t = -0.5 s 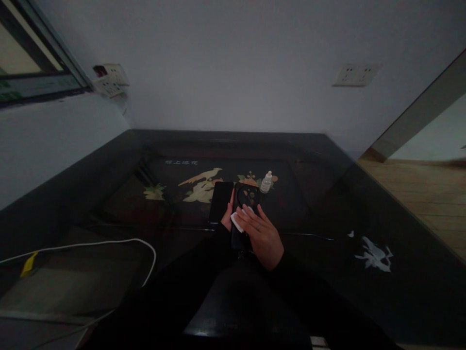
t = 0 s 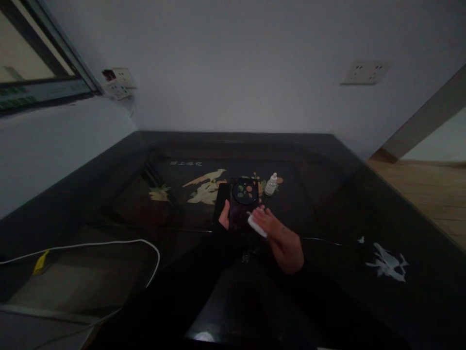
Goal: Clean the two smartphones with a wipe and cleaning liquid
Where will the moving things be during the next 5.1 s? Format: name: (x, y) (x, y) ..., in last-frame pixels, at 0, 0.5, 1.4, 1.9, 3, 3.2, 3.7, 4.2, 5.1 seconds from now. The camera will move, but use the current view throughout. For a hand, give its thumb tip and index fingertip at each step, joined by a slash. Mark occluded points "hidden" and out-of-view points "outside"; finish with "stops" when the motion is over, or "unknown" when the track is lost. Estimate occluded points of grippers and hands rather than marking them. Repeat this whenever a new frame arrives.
black phone case with camera cutouts: (244, 211) (250, 217) (248, 215) (247, 213) (254, 223) (257, 224) (259, 226) (263, 232) (252, 222)
white folded wipe: (257, 224) (261, 217) (242, 245) (254, 246) (276, 211) (278, 202) (277, 199) (274, 198) (292, 197)
left hand: (227, 199)/(253, 198) (237, 203)/(258, 203) (233, 203)/(261, 206) (231, 201)/(255, 202) (239, 206)/(267, 212) (242, 209)/(270, 217) (244, 208)/(272, 220) (249, 211)/(278, 225) (233, 202)/(264, 203)
right hand: (270, 232)/(252, 220) (265, 229)/(250, 217) (250, 253)/(235, 247) (262, 259)/(247, 252) (285, 223)/(272, 207) (288, 214)/(275, 197) (287, 209)/(274, 195) (283, 203)/(268, 202) (297, 206)/(284, 197)

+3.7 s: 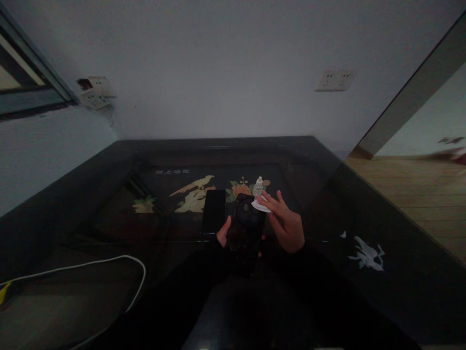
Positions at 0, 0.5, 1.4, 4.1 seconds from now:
white folded wipe: (261, 203) (259, 203) (275, 200) (246, 205)
left hand: (232, 215)/(259, 224) (237, 217)/(265, 228) (220, 209)/(251, 207) unknown
right hand: (272, 212)/(257, 199) (267, 207)/(252, 207) (280, 209)/(267, 201) (254, 218)/(237, 207)

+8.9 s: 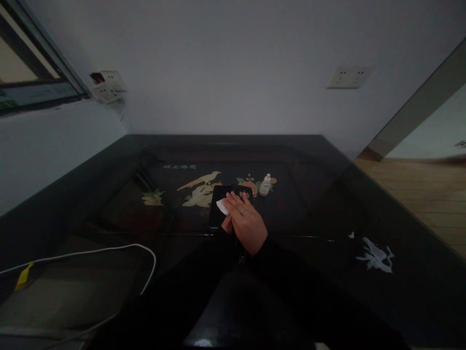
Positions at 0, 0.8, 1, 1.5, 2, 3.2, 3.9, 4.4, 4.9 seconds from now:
black phone case with camera cutouts: (242, 218) (244, 217) (243, 217) (243, 215) (239, 212) (249, 201) (251, 197) stops
black smartphone: (220, 206) (220, 206) (220, 206) (220, 206) (220, 206) (220, 206) (226, 207) (226, 206) (247, 225)
white folded wipe: (225, 206) (254, 215) (238, 237) (249, 227) (285, 213) (285, 217) (282, 219) (281, 221) (269, 213)
left hand: (243, 204)/(252, 197) (228, 205)/(251, 203) (228, 205)/(253, 210) (227, 204)/(253, 207) (224, 202)/(249, 199) (267, 198)/(253, 181) (230, 211)/(213, 197) (226, 205)/(216, 192) (239, 213)/(238, 200)
right hand: (232, 212)/(222, 200) (261, 224)/(247, 214) (249, 240)/(234, 232) (253, 243)/(238, 236) (290, 215)/(286, 209) (285, 219)/(285, 210) (283, 218)/(282, 211) (281, 219)/(279, 213) (269, 214)/(266, 206)

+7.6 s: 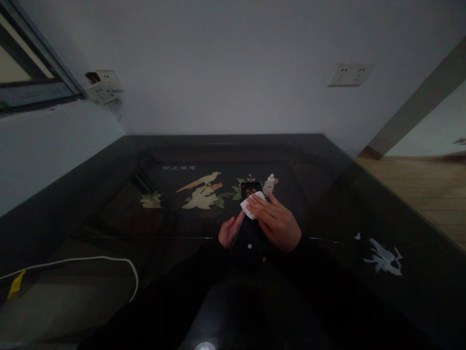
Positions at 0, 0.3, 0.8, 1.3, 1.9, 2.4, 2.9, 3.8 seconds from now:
black smartphone: (251, 231) (252, 224) (248, 227) (246, 222) (252, 230) (256, 228) (248, 229) (246, 223)
white folded wipe: (252, 204) (240, 239) (237, 248) (249, 249) (246, 227) (244, 229) (239, 258) (248, 255)
left hand: (233, 214)/(249, 205) (229, 213)/(246, 206) (227, 212)/(240, 204) (227, 210)/(238, 200) (233, 213)/(247, 205) stops
right hand: (259, 220)/(243, 211) (250, 248)/(234, 241) (245, 264)/(231, 255) (259, 265)/(243, 254) (256, 240)/(239, 232) (255, 240)/(239, 232) (251, 260)/(236, 253) (262, 261)/(246, 251)

